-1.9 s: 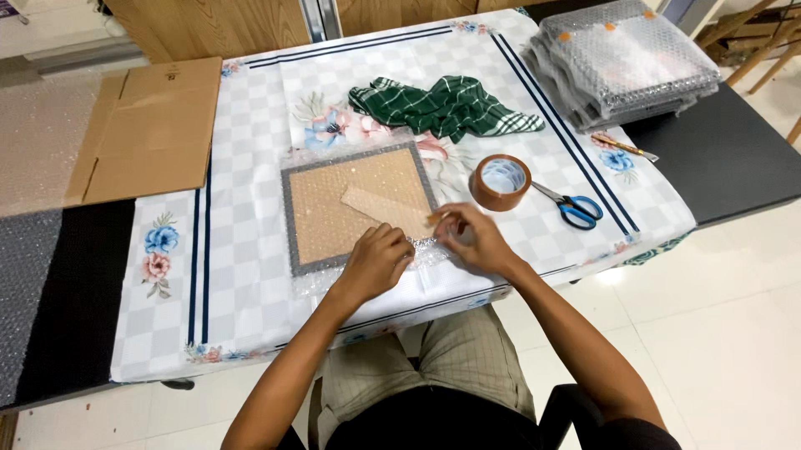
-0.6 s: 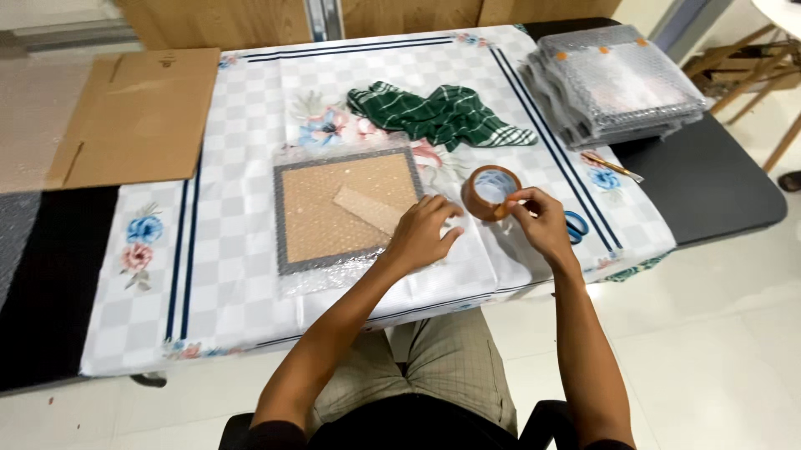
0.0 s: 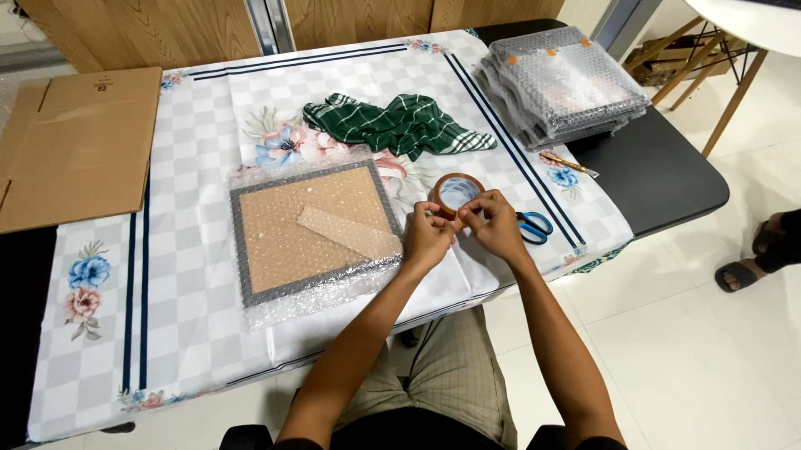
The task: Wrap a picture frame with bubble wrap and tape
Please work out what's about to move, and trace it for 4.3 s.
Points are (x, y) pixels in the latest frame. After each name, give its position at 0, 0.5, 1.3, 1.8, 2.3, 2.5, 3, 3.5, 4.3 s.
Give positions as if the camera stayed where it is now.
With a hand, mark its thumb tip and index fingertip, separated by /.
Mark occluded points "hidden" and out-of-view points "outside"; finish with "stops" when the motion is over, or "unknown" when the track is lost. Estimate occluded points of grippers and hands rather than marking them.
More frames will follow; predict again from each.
blue-handled scissors: (528, 224) (528, 224) (511, 244) (488, 244) (474, 239) (474, 239) (476, 241) (522, 233) (536, 230)
small brown tape piece: (456, 222) (450, 222) (443, 219) (442, 220) (441, 221) (442, 221) (442, 224) (435, 242) (363, 258)
left hand: (451, 225)/(436, 209) (440, 219)/(422, 205) (437, 229)/(426, 205) (435, 229)/(429, 208) (435, 231)/(430, 210) (436, 230)/(432, 210) (436, 231)/(433, 209) (432, 242)/(422, 219) (348, 286)/(340, 275)
right hand: (461, 212)/(460, 208) (464, 212)/(464, 213) (515, 257)/(513, 256) (480, 252)/(494, 270) (470, 247)/(480, 262) (470, 250)/(478, 262) (472, 251)/(477, 262) (531, 246)/(540, 240) (372, 251)/(371, 250)

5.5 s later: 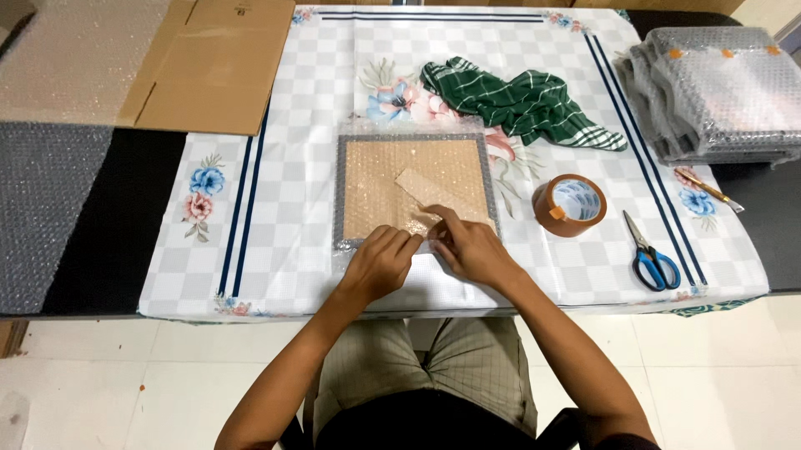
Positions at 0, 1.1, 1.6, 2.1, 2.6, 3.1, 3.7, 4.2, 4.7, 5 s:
small brown tape piece: (425, 212) (416, 232) (418, 231) (427, 242) (429, 242) (429, 242) hidden hidden hidden hidden
small brown tape piece: (557, 214) (557, 214) (557, 214) (557, 214) (560, 217) (556, 213) (468, 230) (492, 237) (507, 227) (509, 215)
left hand: (411, 247)/(420, 239) (416, 241)/(412, 241) (415, 238)/(417, 236) (416, 238)/(419, 234) (541, 231)/(559, 214) (512, 230)/(532, 208) (425, 239)/(421, 227) (461, 242)/(464, 238) (490, 250)/(481, 243) (490, 238)/(482, 239)
right hand: (436, 245)/(427, 208) (422, 243)/(426, 236) (422, 238)/(424, 227) (432, 249)/(435, 243) (581, 228)/(586, 206) (566, 207)/(562, 205) (457, 255)/(473, 224) (489, 260)/(495, 234) (503, 246)/(514, 222) (507, 231)/(512, 209)

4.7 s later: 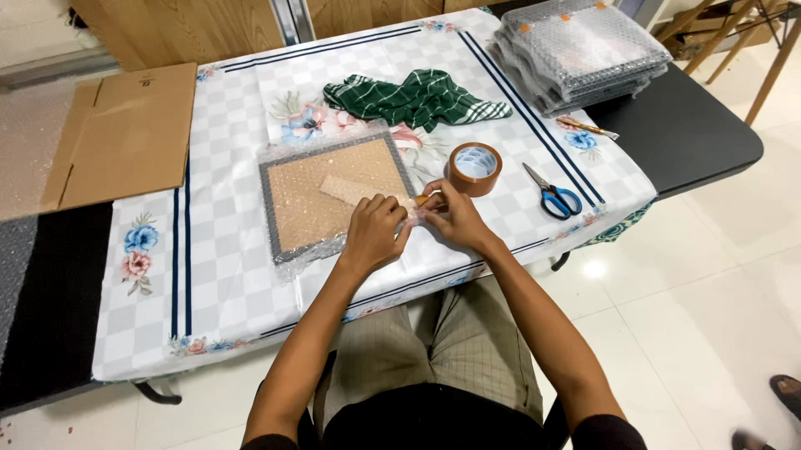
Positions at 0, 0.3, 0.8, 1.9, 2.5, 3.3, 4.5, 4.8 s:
small brown tape piece: (422, 200) (421, 189) (413, 210) (350, 226) (299, 239) (304, 238) (392, 172) (397, 176)
left hand: (412, 223)/(404, 220) (408, 212)/(404, 217) (405, 214)/(404, 216) (337, 243)/(324, 232) (285, 261)/(284, 260) (273, 266)/(278, 263) (343, 181)/(337, 179) (337, 195)/(335, 188)
right hand: (422, 217)/(423, 192) (422, 202)/(420, 183) (418, 215)/(417, 209) (356, 242)/(351, 217) (302, 254)/(301, 236) (302, 242)/(301, 230) (387, 159)/(387, 172) (398, 186)/(397, 171)

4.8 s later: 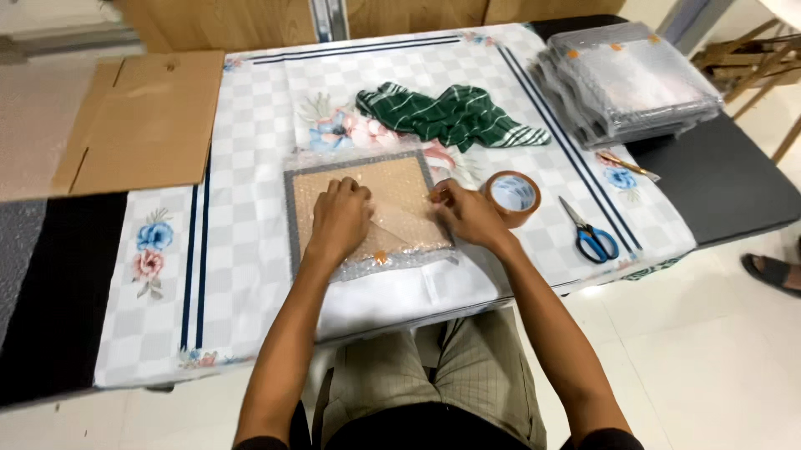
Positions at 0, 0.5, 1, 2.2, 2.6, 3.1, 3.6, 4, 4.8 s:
brown packing tape roll: (511, 198) (511, 198) (511, 198) (511, 198) (511, 198) (511, 198) (512, 195) (519, 210) (529, 217)
small brown tape piece: (434, 198) (449, 223) (446, 230) (450, 239) (442, 238) (450, 235) stops
left hand: (369, 210)/(367, 202) (438, 248)/(438, 243) (435, 242)/(434, 239) (437, 242)/(436, 234) (437, 243)/(433, 234) (450, 245)/(444, 235) (517, 218)/(491, 156) (532, 238)/(528, 170) (538, 243)/(550, 198)
right hand: (435, 209)/(435, 192) (453, 245)/(453, 218) (453, 246)/(452, 241) (457, 236)/(462, 229) (448, 248)/(448, 242) (468, 249)/(464, 229) (521, 216)/(525, 208) (548, 216)/(559, 188) (574, 187)/(607, 154)

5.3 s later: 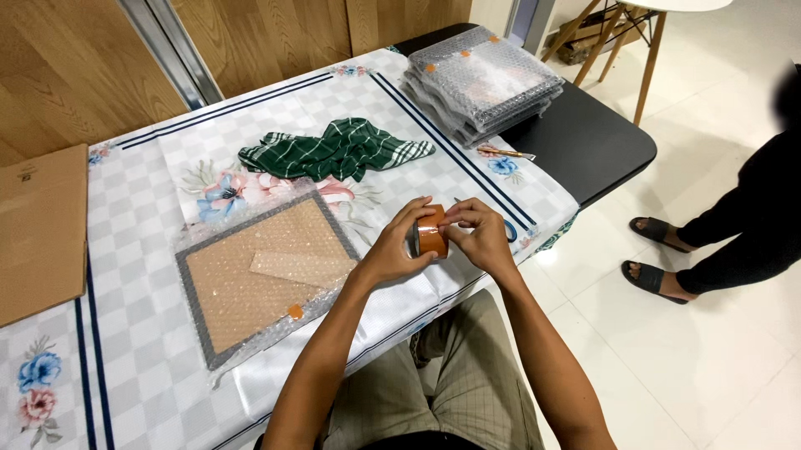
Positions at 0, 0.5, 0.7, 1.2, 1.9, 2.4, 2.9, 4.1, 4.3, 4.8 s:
blue-handled scissors: (508, 230) (508, 230) (508, 230) (508, 230) (508, 230) (508, 230) (508, 230) (489, 231) (481, 226) (475, 220)
left hand: (439, 257)/(437, 213) (431, 246)/(434, 209) (421, 231)/(423, 225) (433, 221)/(424, 218) (428, 214)/(424, 215) (424, 213)/(422, 215) (428, 212)/(430, 211) (436, 215)/(430, 216) (429, 219)/(431, 218) (427, 239)/(431, 217)
right hand: (442, 229)/(439, 221) (440, 223)/(439, 226) (436, 222)/(437, 225) (438, 218)/(439, 223) (458, 226)/(465, 213) (435, 214)/(433, 213) (443, 213)/(440, 213) (504, 250)/(493, 226) (496, 242)/(482, 220) (488, 233)/(473, 208)

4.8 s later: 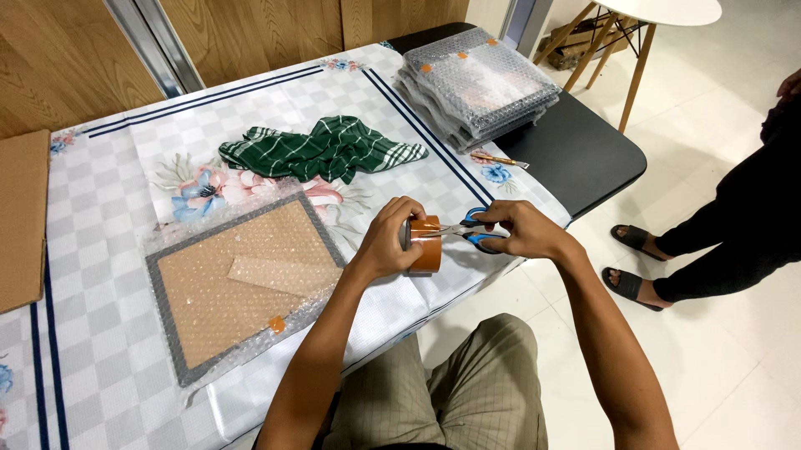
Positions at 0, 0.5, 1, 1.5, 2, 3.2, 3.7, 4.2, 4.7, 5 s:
brown packing tape roll: (423, 245) (423, 243) (424, 243) (428, 244) (430, 247) (427, 238) (417, 234) (395, 228) (392, 244) (392, 244)
short brown tape strip: hidden hidden hidden hidden hidden (408, 194) (380, 185) (335, 229) (292, 267) (197, 363)
left hand: (417, 247)/(421, 224) (418, 249)/(419, 225) (419, 220)/(419, 219) (422, 218)/(424, 217) (426, 218)/(428, 218) (418, 215)/(405, 195) (398, 205)/(374, 187) (328, 239)/(329, 237) (252, 329)/(232, 307) (193, 411)/(181, 396)
right hand: (479, 243)/(464, 216) (483, 237)/(469, 218) (484, 242)/(470, 217) (485, 241)/(475, 215) (479, 235)/(465, 208) (473, 239)/(483, 228) (425, 243)/(430, 225) (361, 243)/(365, 218) (299, 255)/(298, 248) (212, 390)/(185, 362)

